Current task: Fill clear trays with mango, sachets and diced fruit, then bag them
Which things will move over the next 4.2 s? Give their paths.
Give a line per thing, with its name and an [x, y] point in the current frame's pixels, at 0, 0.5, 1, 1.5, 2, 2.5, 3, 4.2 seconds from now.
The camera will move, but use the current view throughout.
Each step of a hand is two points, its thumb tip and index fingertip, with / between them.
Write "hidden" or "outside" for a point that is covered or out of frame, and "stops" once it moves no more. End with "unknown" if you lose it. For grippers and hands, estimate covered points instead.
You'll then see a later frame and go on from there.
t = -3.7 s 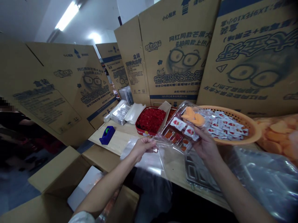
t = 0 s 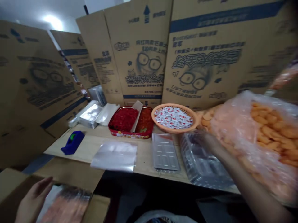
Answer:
clear compartment tray: [203, 158] [203, 158] [207, 159] [208, 158] [207, 154] [215, 154] [214, 154] [213, 154]
left hand: [53, 180]/[53, 179] [151, 155]/[152, 155] [205, 170]/[198, 151] [204, 169]/[195, 148] [207, 165]/[194, 143] [214, 157]/[199, 146] [210, 157]/[198, 146] [210, 157]/[200, 145]
right hand: [197, 137]/[193, 134] [197, 133]/[194, 133] [197, 135]/[195, 135] [199, 132]/[197, 133] [206, 129]/[203, 129] [256, 126]/[251, 123] [278, 148]/[274, 150] [231, 134]/[232, 129]

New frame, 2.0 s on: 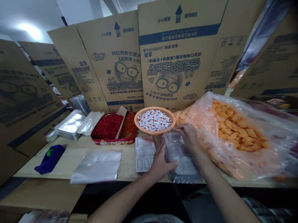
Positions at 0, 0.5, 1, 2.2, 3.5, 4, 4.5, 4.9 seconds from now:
clear compartment tray: [179, 152] [181, 152] [181, 152] [180, 152] [162, 158] [162, 163] [162, 158] [155, 156]
orange mango slices: hidden hidden hidden [186, 130] [161, 145] [162, 149] [162, 141] [152, 140]
left hand: [179, 162]/[169, 143] [182, 154]/[172, 145] [179, 154]/[173, 145] [180, 155]/[173, 144] [156, 164]/[153, 152] [155, 166]/[155, 152] [158, 162]/[154, 149] [152, 160]/[147, 146]
right hand: [179, 128]/[178, 128] [215, 121]/[212, 120] [236, 138]/[234, 140] [193, 132]/[195, 127] [170, 143]/[170, 143] [158, 145]/[156, 149] [162, 137]/[161, 134] [152, 141]/[154, 142]

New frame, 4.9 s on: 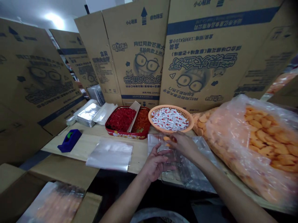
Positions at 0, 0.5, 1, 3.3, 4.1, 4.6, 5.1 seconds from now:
clear compartment tray: [169, 155] [148, 145] [140, 141] [142, 142] [141, 143] [142, 147] [127, 156]
orange mango slices: [168, 139] [149, 133] [140, 131] [141, 131] [140, 132] [139, 135] [122, 145]
white and red sachets: hidden hidden [169, 121] [143, 141] [139, 140] [142, 144] [127, 156]
left hand: [168, 159]/[162, 144] [144, 148]/[142, 135] [138, 145]/[136, 133] [135, 142]/[136, 135] [133, 144]/[135, 136] [132, 145]/[134, 137] [116, 158]/[118, 151]

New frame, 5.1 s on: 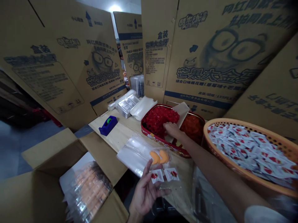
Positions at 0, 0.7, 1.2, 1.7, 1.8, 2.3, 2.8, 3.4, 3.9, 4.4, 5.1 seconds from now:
clear compartment tray: [164, 176] [155, 163] [155, 159] [154, 159] [154, 159] [156, 161] [155, 160] [156, 161] stops
orange mango slices: [159, 157] [150, 149] [149, 146] stops
white and red sachets: [164, 175] [155, 163] [156, 159] [155, 158] [153, 158] [155, 158] [155, 158] [155, 158] [153, 158] [156, 158] [156, 159]
orange diced fruit: hidden hidden hidden hidden hidden hidden hidden [166, 161] [154, 176] [174, 169] [170, 172]
left hand: [150, 172]/[151, 160] [144, 164]/[144, 153] [145, 160]/[144, 150] stops
right hand: [167, 131]/[164, 130] [183, 138]/[180, 139] [180, 144]/[179, 144] [157, 175]/[154, 179] [159, 172]/[156, 176] [184, 143]/[182, 143] unknown

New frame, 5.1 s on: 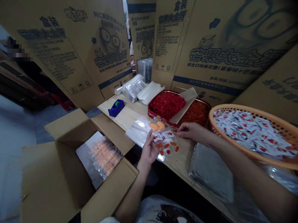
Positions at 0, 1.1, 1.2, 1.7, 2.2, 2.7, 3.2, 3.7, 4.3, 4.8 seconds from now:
clear compartment tray: [163, 138] [169, 149] [169, 149] [169, 150] [169, 150] [169, 153] [178, 161] [194, 164] [219, 168] [220, 168]
orange mango slices: [157, 126] [164, 133] [164, 134] [164, 135] [164, 136] [167, 137] [172, 142] [189, 141] [229, 147] [232, 148]
white and red sachets: [162, 136] [168, 145] [168, 145] [168, 147] [168, 148] [169, 150] [177, 158] [192, 158] [221, 162] [221, 163]
red and orange diced fruit: [168, 149] [171, 162] [171, 162] [171, 164] [171, 164] [170, 166] [181, 175] [193, 180] [207, 177] [206, 177]
orange diced fruit: [174, 146] [180, 160] [180, 160] [180, 162] [180, 162] [180, 166] [191, 178] [208, 185] [226, 189] [224, 188]
clear plastic tray lid: [212, 171] [212, 171] [212, 171] [212, 171] [212, 168] [221, 172] [184, 162] [198, 166] [229, 173] [229, 173]
clear plastic bag: [139, 132] [139, 132] [139, 132] [139, 132] [139, 132] [139, 132] [139, 132] [139, 132] [150, 140] [152, 137]
left hand: [154, 136]/[152, 129] [158, 146]/[156, 136] [158, 146]/[156, 136] [158, 147]/[156, 137] [159, 147]/[157, 138] [159, 147]/[159, 139] [165, 151]/[168, 143] [182, 160]/[180, 142] [168, 127]/[166, 124] [158, 127]/[159, 128]
right hand: [176, 133]/[179, 133] [212, 142]/[211, 139] [211, 142]/[211, 138] [209, 141]/[208, 137] [211, 141]/[208, 138] [218, 139]/[211, 143] [169, 132]/[168, 134] unknown

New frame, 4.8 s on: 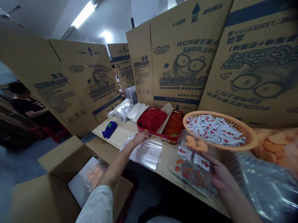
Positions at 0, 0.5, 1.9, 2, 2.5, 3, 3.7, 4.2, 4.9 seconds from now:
clear compartment tray: [194, 162] [197, 132] [183, 124] [181, 123] [182, 128] [183, 129] [184, 130] [183, 130] [168, 137]
orange mango slices: [197, 144] [212, 125] [197, 117] [195, 118] [194, 121] [194, 122] [197, 124] [193, 122] [173, 123]
white and red sachets: [193, 158] [199, 131] [183, 124] [182, 125] [183, 130] [183, 131] [185, 131] [182, 132] [168, 135]
red and orange diced fruit: [187, 173] [186, 137] [172, 129] [171, 130] [171, 134] [174, 138] [175, 138] [172, 140] [164, 149]
orange diced fruit: [200, 178] [193, 145] [177, 135] [176, 136] [177, 142] [178, 145] [179, 144] [178, 146] [174, 152]
clear plastic tray lid: [194, 161] [197, 131] [184, 122] [182, 122] [183, 127] [184, 128] [185, 128] [183, 129] [168, 136]
clear plastic bag: [144, 151] [148, 142] [153, 155] [154, 155] [154, 150] [157, 146] [154, 149] [154, 150] [164, 159]
left hand: [147, 140]/[148, 140] [151, 136]/[147, 140] [152, 149]/[148, 148] [152, 147]/[148, 146] [151, 145]/[146, 145] [150, 142]/[143, 141] [150, 143]/[144, 143] [151, 143]/[144, 144] [157, 142]/[159, 142]
right hand: [199, 154]/[194, 148] [208, 131]/[207, 124] [190, 123]/[190, 117] [190, 125]/[190, 118] [189, 130]/[189, 123] [190, 132]/[190, 126] [191, 132]/[192, 125] [189, 132]/[188, 124] [174, 130]/[171, 127]

